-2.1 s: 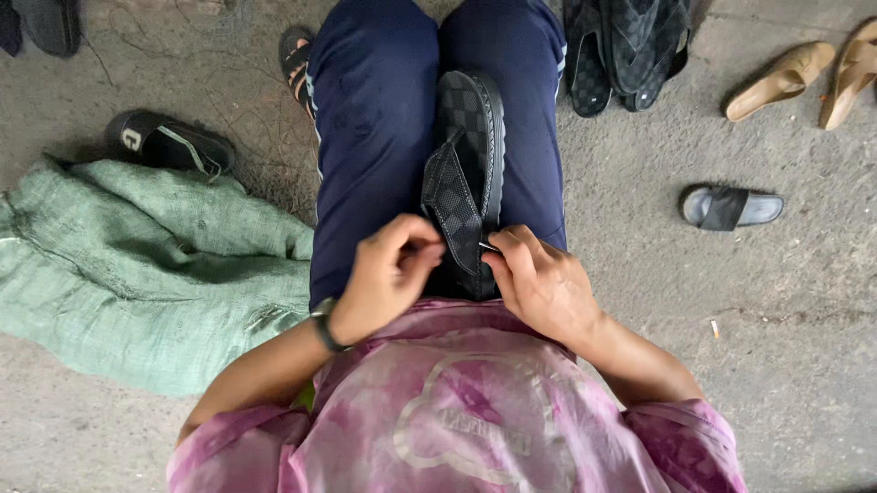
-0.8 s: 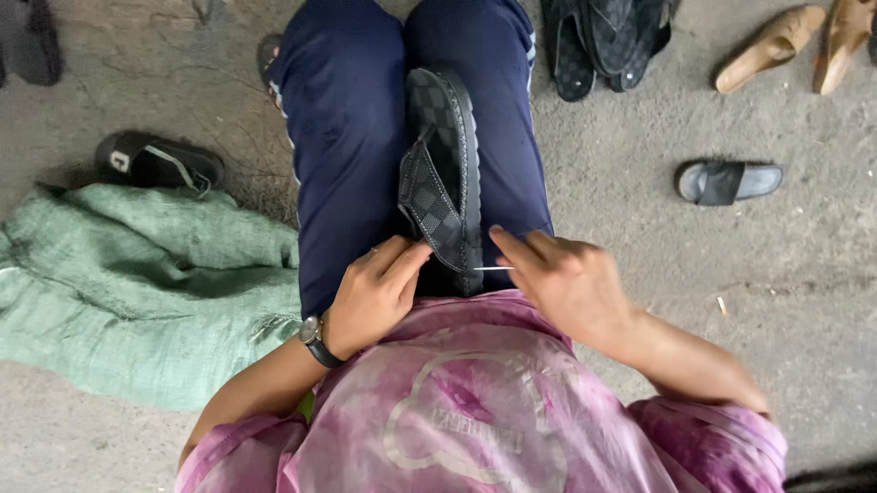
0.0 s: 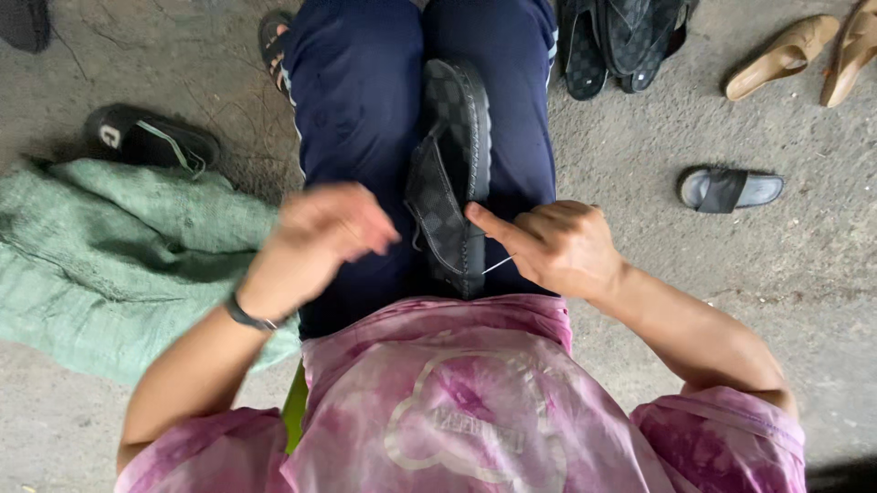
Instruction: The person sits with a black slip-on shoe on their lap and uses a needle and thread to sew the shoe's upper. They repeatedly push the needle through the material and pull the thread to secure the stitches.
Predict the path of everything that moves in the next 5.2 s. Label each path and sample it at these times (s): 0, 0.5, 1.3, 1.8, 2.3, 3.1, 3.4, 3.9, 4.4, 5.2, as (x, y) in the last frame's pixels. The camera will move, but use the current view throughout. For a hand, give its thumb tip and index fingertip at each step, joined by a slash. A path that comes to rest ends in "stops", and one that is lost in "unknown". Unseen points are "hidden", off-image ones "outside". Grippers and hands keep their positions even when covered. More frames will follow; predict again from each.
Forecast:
wooden-handled sewing awl: (515, 256) (518, 239) (494, 238) (552, 243) (511, 272) (513, 249) (506, 245) (511, 230) (484, 232) hidden
left hand: (386, 232)/(403, 258) (449, 280)/(467, 199) (410, 288)/(423, 287) (439, 244)/(437, 237) (434, 260)/(440, 251) (412, 245)/(385, 249) (341, 189)/(346, 225) (457, 270)/(426, 217) (412, 287)/(426, 290) (425, 267)/(439, 254)
right hand: (508, 222)/(473, 209) (516, 245)/(481, 227) (496, 242)/(485, 232) (569, 242)/(505, 226) (492, 277)/(489, 270) (501, 255)/(493, 218) (490, 220)/(462, 199) (518, 240)/(479, 227) (497, 243)/(476, 229) (518, 309)/(484, 299)

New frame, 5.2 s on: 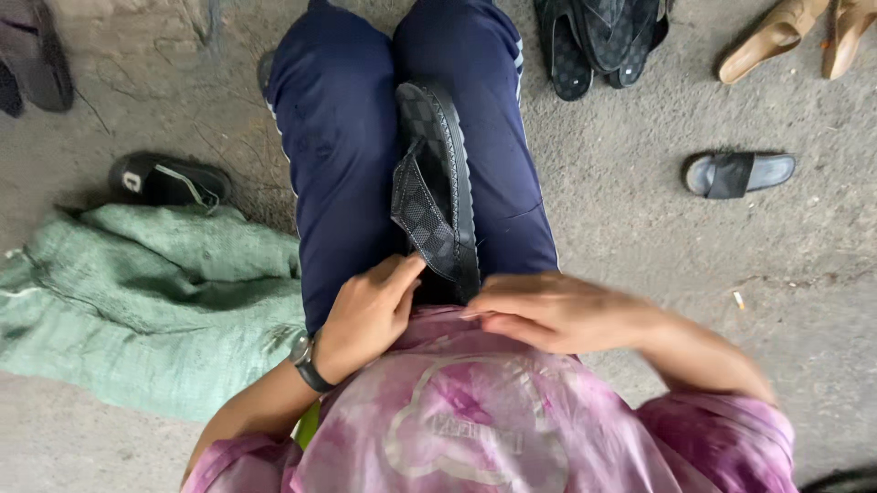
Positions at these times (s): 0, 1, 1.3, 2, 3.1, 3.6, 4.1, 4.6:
wooden-handled sewing awl: hidden (645, 240) (492, 240) (501, 230) (472, 234) (594, 220) (504, 264) (564, 216)
left hand: (416, 278)/(429, 264) (218, 260)/(216, 213) (388, 255)/(366, 262) (434, 272)/(448, 206) (403, 284)/(416, 271) (425, 255)/(423, 250) (405, 256)/(418, 253) (372, 245)/(350, 221)
right hand: (499, 310)/(465, 302) (717, 192)/(721, 183) (487, 258)/(477, 204) (498, 240)/(467, 226) (478, 241)/(469, 228) (582, 218)/(510, 206) (502, 264)/(495, 262) (548, 207)/(559, 190)

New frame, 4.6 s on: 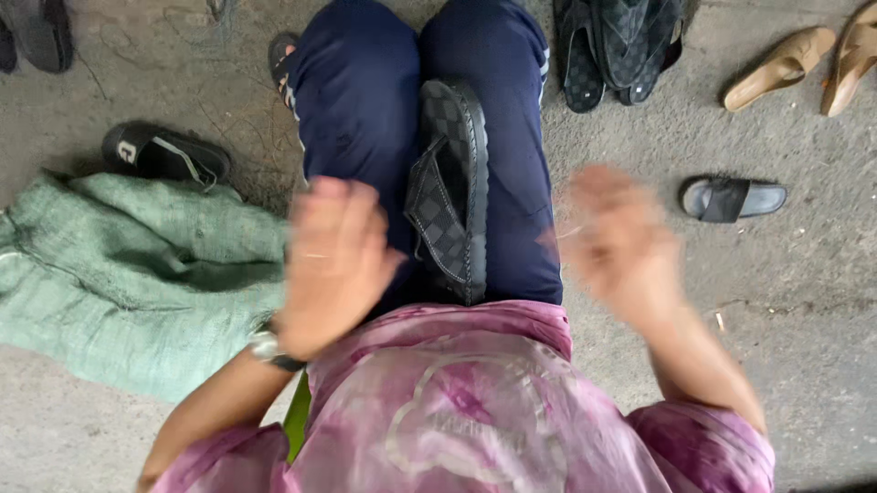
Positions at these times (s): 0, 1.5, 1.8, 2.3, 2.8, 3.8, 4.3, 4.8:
black checkered sandal: (449, 190) (449, 190) (449, 190) (449, 190) (458, 175) (460, 177) stops
wooden-handled sewing awl: (580, 230) (504, 238) (533, 256) (498, 233) (490, 225) (481, 234) (520, 244) (518, 235)
left hand: (383, 241)/(365, 215) (300, 167)/(315, 204) (357, 205)/(320, 135) (331, 207)/(319, 159) (464, 270)/(469, 172) (450, 227)/(441, 221) (444, 251)/(444, 263) (436, 240)/(454, 244)
right hand: (564, 220)/(577, 204) (496, 214)/(458, 202) (487, 251)/(472, 219) (511, 241)/(482, 224) (512, 240)/(483, 222) (486, 244)/(490, 231) (509, 253)/(488, 228) (526, 246)/(489, 227)

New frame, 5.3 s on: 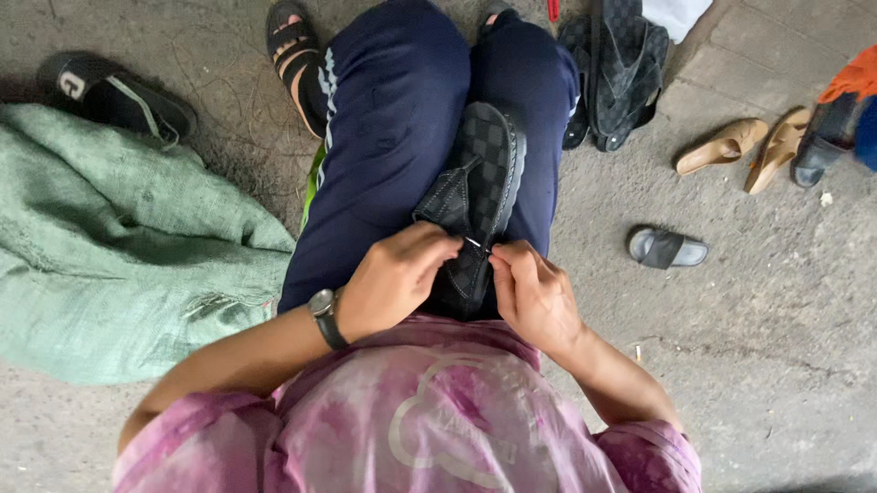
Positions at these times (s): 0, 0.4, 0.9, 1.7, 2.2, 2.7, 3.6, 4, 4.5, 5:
black checkered sandal: (477, 203) (484, 203) (489, 184) (475, 189) (479, 183) (461, 192) (461, 192) (468, 178) (468, 168) (465, 187)
wooden-handled sewing awl: (485, 249) (496, 251) (545, 272) (531, 252) (500, 270) (500, 259) (499, 237) (515, 237) (485, 242) (477, 233)
left hand: (448, 244)/(466, 251) (463, 251)/(469, 261) (487, 283)/(503, 224) (478, 247)/(491, 214) (476, 265)/(490, 225) (357, 113)/(351, 69) (210, 85)/(213, 100) (468, 248)/(471, 201) (478, 247)/(470, 236) (447, 240)/(445, 217)
right hand: (493, 257)/(496, 247) (507, 268)/(501, 241) (510, 273)/(514, 262) (510, 255)/(500, 255) (465, 275)/(470, 265) (746, 224)/(742, 210) (522, 246)/(504, 232) (525, 245)/(490, 223) (491, 245)/(490, 223) (482, 248)/(487, 227)

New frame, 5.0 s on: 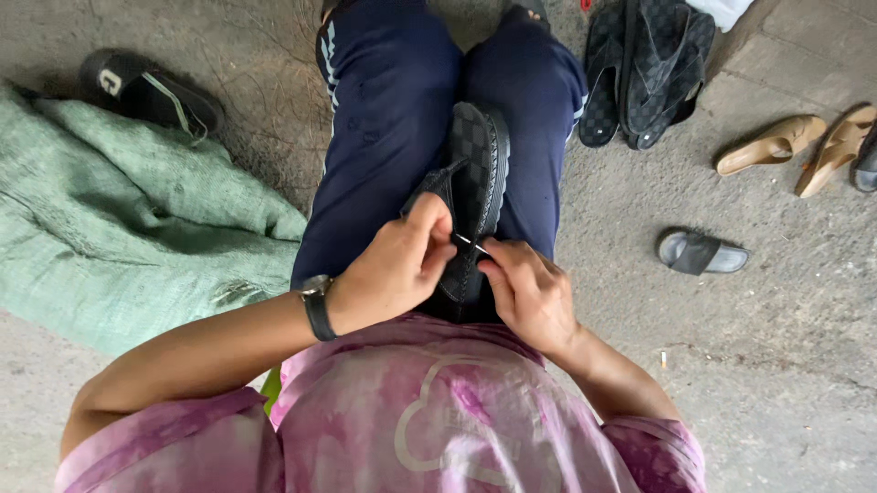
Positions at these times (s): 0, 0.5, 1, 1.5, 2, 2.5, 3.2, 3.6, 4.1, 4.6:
wooden-handled sewing awl: (478, 248) (513, 269) (522, 286) (509, 275) (543, 278) (521, 252) (487, 240) (482, 237) (550, 271) (497, 244)
left hand: (448, 254)/(445, 231) (467, 265)/(491, 211) (454, 259)/(444, 229) (433, 246)/(415, 247) (463, 259)/(459, 263) (471, 264)/(475, 219) (451, 234)/(465, 231) (445, 253)/(449, 231) (448, 240)/(457, 220) (457, 240)/(449, 218)
right hand: (483, 263)/(488, 242) (497, 274)/(494, 264) (503, 283)/(511, 279) (503, 259)/(498, 228) (506, 273)/(501, 243) (532, 261)/(497, 233) (492, 254)/(497, 234) (492, 254)/(490, 232) (548, 272)/(516, 236) (527, 257)/(494, 230)

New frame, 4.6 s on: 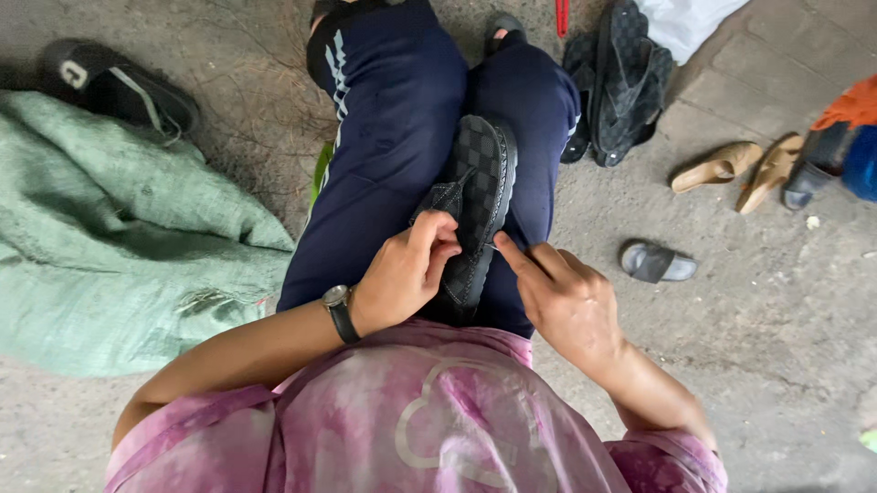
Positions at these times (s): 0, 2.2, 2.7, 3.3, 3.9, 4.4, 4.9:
wooden-handled sewing awl: (502, 252) hidden (517, 253) (508, 244) (494, 246) (525, 252) (543, 272)
left hand: (458, 248)/(452, 227) (340, 120)/(342, 52) (450, 139)/(452, 166) (360, 203)/(387, 156) (482, 263)/(469, 259) (462, 253)/(474, 233) (478, 247)/(515, 206)
right hand: (530, 265)/(499, 239) (781, 231)/(745, 228) (509, 220)/(491, 204) (538, 254)/(502, 233) (497, 254)/(501, 240) (521, 263)/(503, 235) (498, 268)/(493, 263)

